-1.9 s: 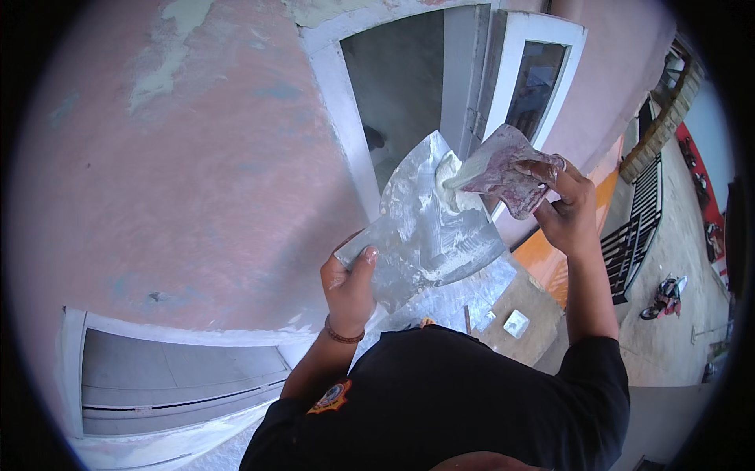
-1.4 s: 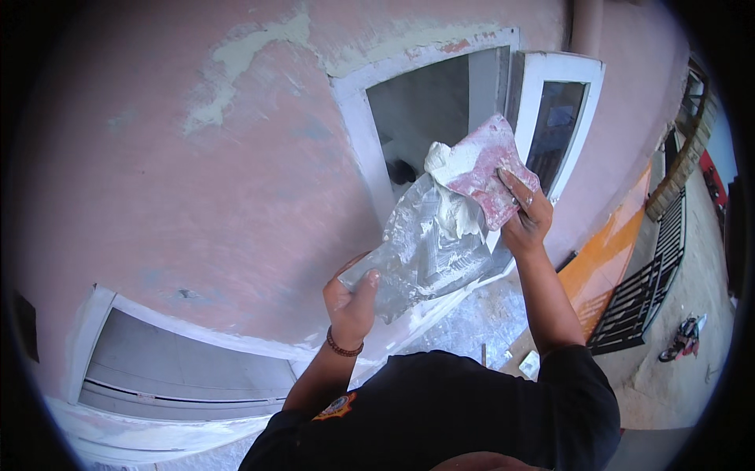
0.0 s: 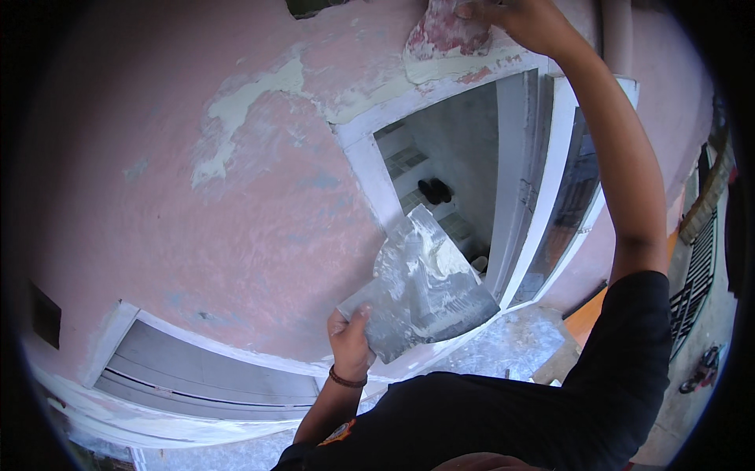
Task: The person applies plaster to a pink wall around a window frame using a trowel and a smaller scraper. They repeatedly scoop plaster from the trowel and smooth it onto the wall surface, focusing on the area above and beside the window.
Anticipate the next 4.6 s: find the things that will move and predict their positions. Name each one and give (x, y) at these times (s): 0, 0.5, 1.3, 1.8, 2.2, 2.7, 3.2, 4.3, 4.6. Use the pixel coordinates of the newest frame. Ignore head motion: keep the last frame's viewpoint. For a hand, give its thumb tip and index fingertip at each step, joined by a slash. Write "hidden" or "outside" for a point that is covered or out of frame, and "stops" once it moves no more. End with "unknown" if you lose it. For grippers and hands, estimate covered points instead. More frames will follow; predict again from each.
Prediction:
small pink scraper: (448, 33) (442, 30) (431, 49) (395, 67) (383, 88) (351, 84) (343, 36) (321, 62) (319, 39)
left hand: (364, 306)/(365, 293) (365, 310)/(366, 296) (367, 314)/(368, 301) (372, 309)/(375, 294) (366, 300)/(370, 286) (368, 287)/(372, 274) (369, 290)/(373, 279) (372, 293)/(378, 283) (375, 297)/(380, 281)
right hand: (473, 12)/outside (475, 16)/outside (458, 36)/(453, 15) (416, 61)/(404, 35) (417, 74)/(409, 48) (375, 72)/(362, 42) (373, 31)/(369, 8) (338, 58)/(345, 16) (341, 17)/outside

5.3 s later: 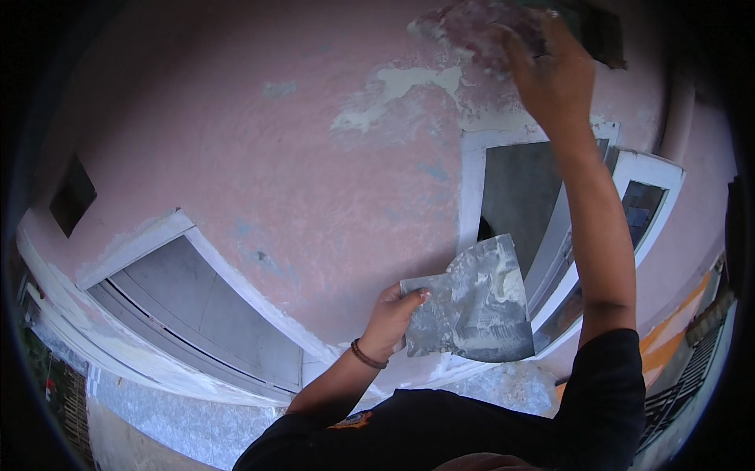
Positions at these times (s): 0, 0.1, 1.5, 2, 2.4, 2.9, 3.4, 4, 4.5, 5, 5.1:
small pink scraper: (474, 33) (496, 48) (529, 289) (583, 321) (554, 342) (558, 312) (596, 141) (563, 97) (559, 88) (543, 95) (533, 97)
right hand: (503, 37)/(524, 14) (515, 46)/(533, 31) (539, 285)/(537, 276) (594, 329)/(603, 320) (556, 369)/(563, 368) (560, 335)/(571, 337) (610, 152)/(613, 138) (594, 85)/(597, 72) (590, 86)/(594, 69) (570, 92)/(573, 72) (557, 89)/(559, 72)

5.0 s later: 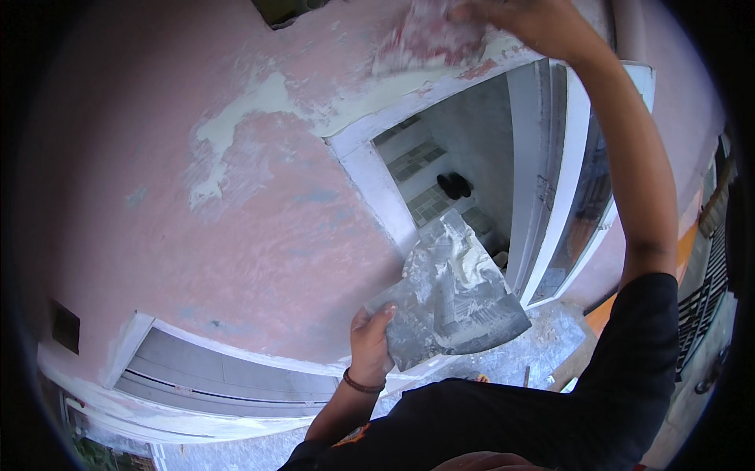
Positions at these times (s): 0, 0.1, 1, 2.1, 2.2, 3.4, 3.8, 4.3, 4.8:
small pink scraper: (429, 38) (417, 46) (349, 91) (543, 296) (542, 297) (542, 72) (527, 24) outside (508, 15)
left hand: (390, 308)/(394, 292) (391, 307)/(394, 292) (389, 305)/(394, 290) (393, 297)/(396, 283) (393, 297)/(396, 284) (393, 291)/(398, 276) (385, 301)/(387, 289) (382, 303)/(383, 292) (380, 304)/(382, 292)
right hand: (459, 20)/outside (440, 24)/(435, 3) (367, 82)/(380, 57) (572, 311)/(568, 298) (569, 317)/(564, 302) (568, 96)/(565, 76) (553, 24)/(547, 11) outside (540, 6)/outside

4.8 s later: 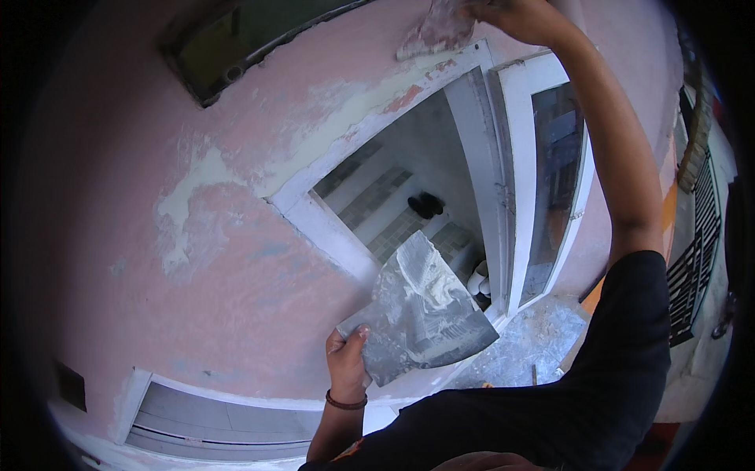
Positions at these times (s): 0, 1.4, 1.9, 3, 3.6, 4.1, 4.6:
wide gray metal trowel: (418, 312) (422, 310) (424, 310) (458, 314) (453, 309) (441, 322) (444, 318)
small pink scraper: (439, 29) (362, 31) (325, 83) (599, 294) (592, 304) (484, 324) (482, 325)
left hand: (364, 329)/(363, 318) (368, 329)/(369, 315) (371, 330)/(371, 316) (409, 327)/(422, 315) (418, 340)/(425, 324) (421, 356)/(424, 332) (434, 356)/(434, 322)
right hand: (468, 13)/outside (394, 9)/outside (342, 48)/(324, 26) (606, 312)/(620, 292) (600, 320)/(602, 307) (495, 341)/(504, 337) (486, 324)/(483, 319)

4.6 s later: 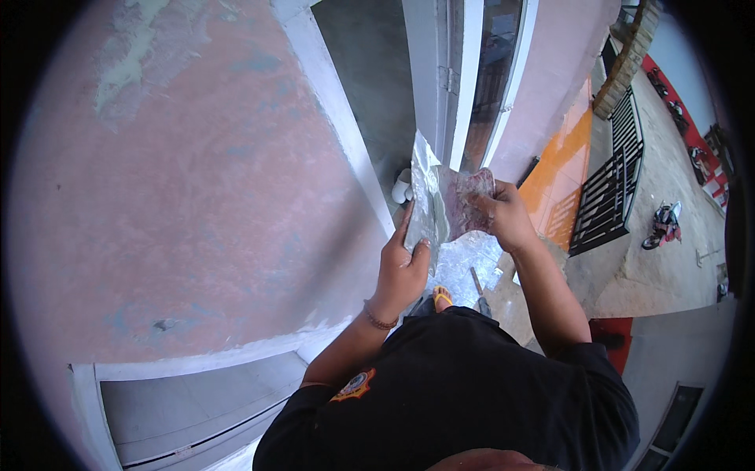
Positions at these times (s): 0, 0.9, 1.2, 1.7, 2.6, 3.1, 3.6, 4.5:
wide gray metal trowel: (425, 198) (441, 209) (434, 206) (424, 207) (431, 210) (428, 214) (427, 208) (433, 204)
small pink scraper: (465, 200) (475, 2) outside outside outside outside outside outside
left hand: (424, 242)/(414, 205) (402, 235)/(408, 215) (396, 237)/(398, 217) (387, 239)/(389, 224) (393, 242)/(397, 232) (391, 246)/(396, 233) (389, 240)/(393, 231) (395, 232)/(401, 224)
right hand: (470, 198)/(463, 195) (498, 6)/(483, 0) outside outside outside outside outside outside

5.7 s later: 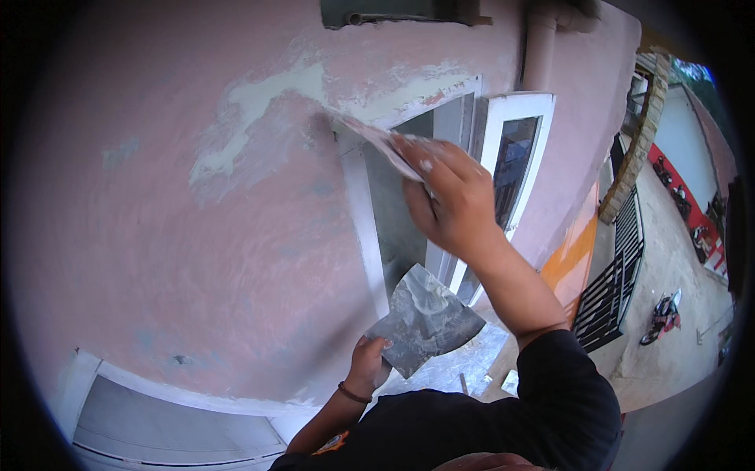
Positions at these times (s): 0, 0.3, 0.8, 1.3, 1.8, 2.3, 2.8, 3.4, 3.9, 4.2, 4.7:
wide gray metal trowel: (422, 320) (425, 317) (440, 320) (431, 292) (430, 284) (416, 285) (426, 308) (412, 314) (408, 314) (409, 318) (406, 324)
small pink scraper: (380, 144) (497, 214) (487, 283) (542, 253) (475, 269) (449, 276) (460, 166) (399, 123) (383, 129) (338, 142) (385, 104)
left hand: (388, 340)/(393, 326) (379, 334)/(391, 324) (379, 325)/(406, 308) (380, 317)/(392, 296) (404, 328)/(401, 298) (410, 327)/(404, 295) (396, 330)/(399, 315) (380, 335)/(382, 324) (377, 336)/(379, 326) (380, 336)/(383, 324) (378, 341)/(380, 329)
right hand: (421, 170)/(413, 142) (510, 230)/(506, 217) (506, 307)/(499, 291) (555, 273)/(551, 264) (494, 282)/(491, 267) (466, 270)/(460, 265) (481, 183)/(479, 160) (427, 158)/(417, 132) (404, 168)/(397, 140) (372, 178)/(361, 148) (379, 144)/(385, 115)

